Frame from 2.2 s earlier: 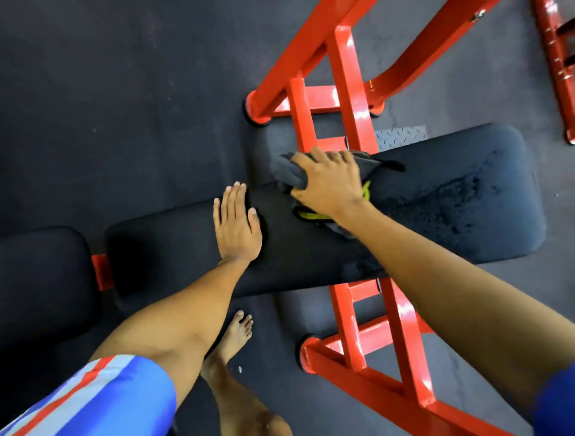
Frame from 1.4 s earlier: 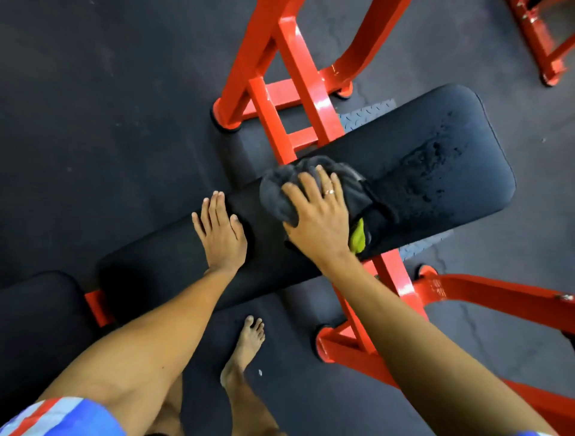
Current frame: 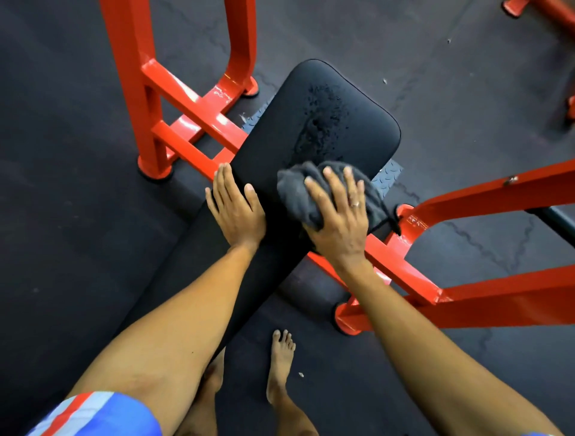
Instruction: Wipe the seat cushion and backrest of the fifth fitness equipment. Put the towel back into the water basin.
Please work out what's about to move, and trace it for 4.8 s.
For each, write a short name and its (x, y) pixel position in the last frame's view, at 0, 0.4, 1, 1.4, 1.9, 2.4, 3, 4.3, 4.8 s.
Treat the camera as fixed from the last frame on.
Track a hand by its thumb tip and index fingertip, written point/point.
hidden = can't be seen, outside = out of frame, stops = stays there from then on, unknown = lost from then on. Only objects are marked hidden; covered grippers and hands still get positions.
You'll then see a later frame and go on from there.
gray and yellow towel: (331, 198) (311, 196) (292, 160) (285, 129) (332, 89) (333, 94) (366, 108) (354, 216) (457, 302)
left hand: (243, 187)/(223, 169) (241, 187)/(221, 170) (249, 190)/(223, 171) (248, 175)/(230, 161) (274, 118)/(267, 111) (274, 117)/(265, 109) (290, 124)/(273, 99) (298, 162)/(291, 152) (505, 229)/(486, 275)
right hand: (311, 201)/(317, 170) (293, 214)/(281, 183) (280, 172)/(264, 144) (267, 154)/(252, 120) (310, 92)/(330, 51) (313, 96)/(328, 63) (350, 98)/(371, 88) (342, 197)/(384, 191) (462, 276)/(542, 290)

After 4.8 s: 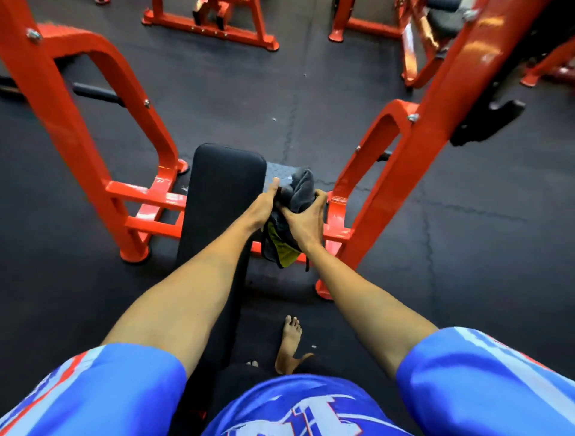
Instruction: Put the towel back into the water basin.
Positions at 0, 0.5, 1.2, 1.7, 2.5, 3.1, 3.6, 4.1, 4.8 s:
gray and yellow towel: (287, 216) (412, 244) outside outside outside outside outside outside outside
left hand: (283, 182)/(298, 201) (415, 211)/(414, 222) outside outside outside outside outside outside outside
right hand: (277, 205)/(311, 196) (412, 240)/(445, 241) outside outside outside outside outside outside outside

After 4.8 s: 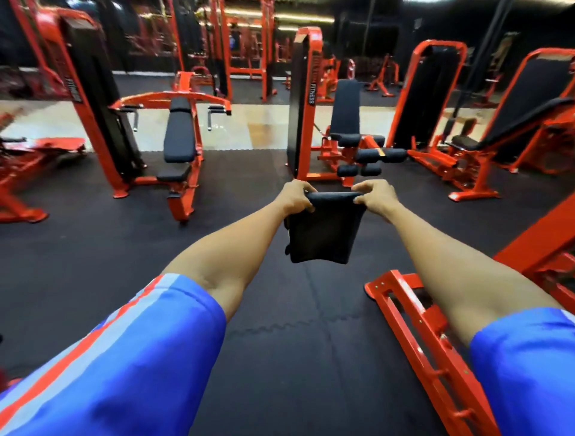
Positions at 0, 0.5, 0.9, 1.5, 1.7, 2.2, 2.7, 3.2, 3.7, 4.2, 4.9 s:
gray and yellow towel: (323, 226) (335, 180) (350, 160) (358, 133) (364, 132) (380, 124) (406, 117) (439, 125) (468, 130) (503, 139) (548, 164)
left hand: (309, 210)/(311, 194) (326, 163)/(316, 161) (345, 142)/(337, 142) (352, 121)/(350, 118) (355, 121)/(356, 117) (372, 114)/(375, 112) (398, 105)/(403, 105) (434, 114)/(439, 114) (469, 120)/(469, 121) (508, 129)/(508, 130) (550, 156)/(552, 157)
right hand: (353, 201)/(350, 190) (359, 167)/(355, 158) (371, 151)/(369, 145) (375, 126)/(375, 122) (380, 124)/(380, 120) (396, 118)/(396, 114) (423, 116)/(424, 111) (456, 122)/(458, 118) (482, 129)/(484, 127) (517, 140)/(520, 140) (566, 165)/(567, 167)

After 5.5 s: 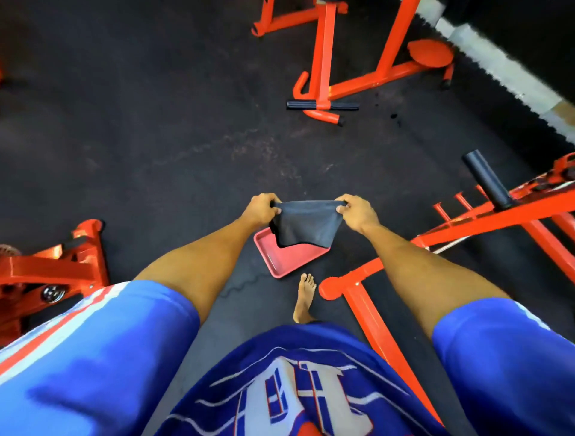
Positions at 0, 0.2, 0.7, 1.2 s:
gray and yellow towel: (307, 222) (310, 213) (304, 209) (298, 199)
left hand: (274, 212)/(277, 209) (278, 208)/(282, 205) (279, 209)/(277, 205) (277, 200)/(276, 197)
right hand: (340, 210)/(335, 206) (341, 209)/(335, 206) (329, 202)/(325, 200) (320, 196)/(317, 187)

